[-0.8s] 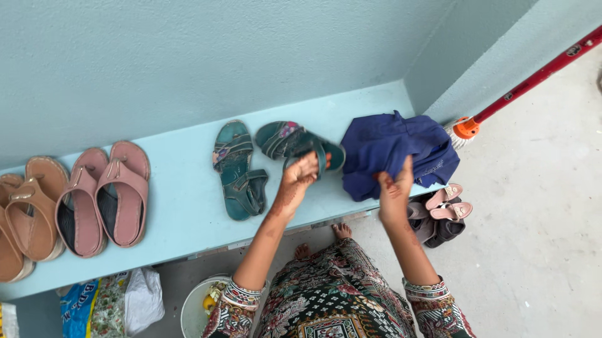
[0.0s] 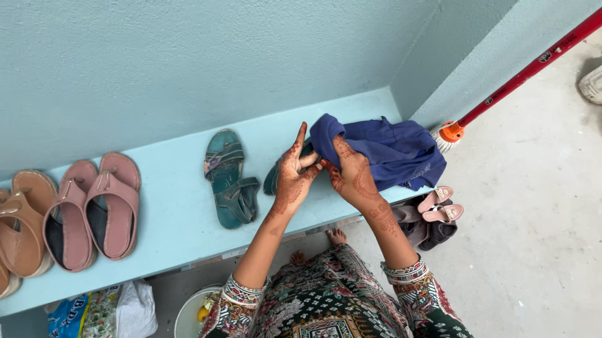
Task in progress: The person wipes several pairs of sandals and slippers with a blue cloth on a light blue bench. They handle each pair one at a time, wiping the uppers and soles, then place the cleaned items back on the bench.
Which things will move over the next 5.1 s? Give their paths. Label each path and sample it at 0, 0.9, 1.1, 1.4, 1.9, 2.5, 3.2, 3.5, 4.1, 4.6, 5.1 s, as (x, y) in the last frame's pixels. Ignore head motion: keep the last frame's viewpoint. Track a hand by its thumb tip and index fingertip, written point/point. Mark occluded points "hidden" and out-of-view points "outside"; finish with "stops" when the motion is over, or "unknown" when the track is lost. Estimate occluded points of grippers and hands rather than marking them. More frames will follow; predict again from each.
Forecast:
teal strap sandal: (290, 163) (318, 152) (317, 152) (291, 157) (295, 159) (283, 155) (280, 156) (279, 185) (277, 192) stops
dark blue cloth: (384, 153) (396, 149) (383, 151) (379, 160) (378, 166) (360, 175) (359, 177) (361, 181) (356, 183) (349, 181) (342, 179)
left hand: (321, 166)/(303, 125) (309, 173)/(283, 123) (312, 173)/(284, 125) (286, 164)/(251, 128) (298, 167)/(255, 135) (281, 164)/(242, 139) (268, 157)/(226, 138) (256, 158)/(228, 158) (273, 165)/(266, 172) (264, 174)/(268, 165) (268, 178)/(268, 171)
right hand: (329, 165)/(332, 135) (354, 166)/(360, 154) (322, 168)/(325, 148) (330, 183)/(324, 186) (334, 164)/(335, 154) (293, 181)/(296, 163) (299, 178)/(299, 168) (301, 176)/(301, 168) (309, 166)/(307, 166) (281, 180)/(273, 168) (289, 193)/(279, 177)

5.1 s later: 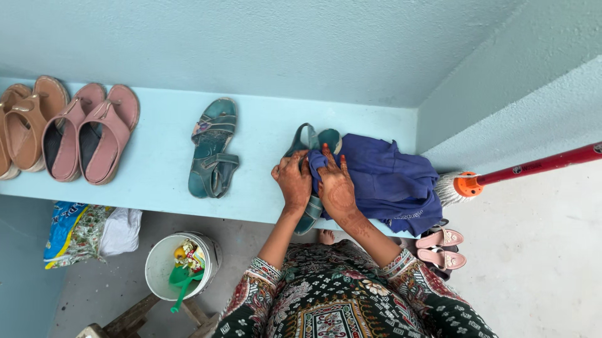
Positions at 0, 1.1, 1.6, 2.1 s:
teal strap sandal: (312, 180) (312, 176) (310, 172) (299, 166)
left hand: (306, 160)/(307, 153) (303, 161)/(304, 152) (306, 159)/(306, 149) (303, 148)/(296, 153)
right hand: (323, 181)/(317, 163) (312, 165)/(308, 137) (321, 175)/(321, 157) (365, 156)/(365, 146)

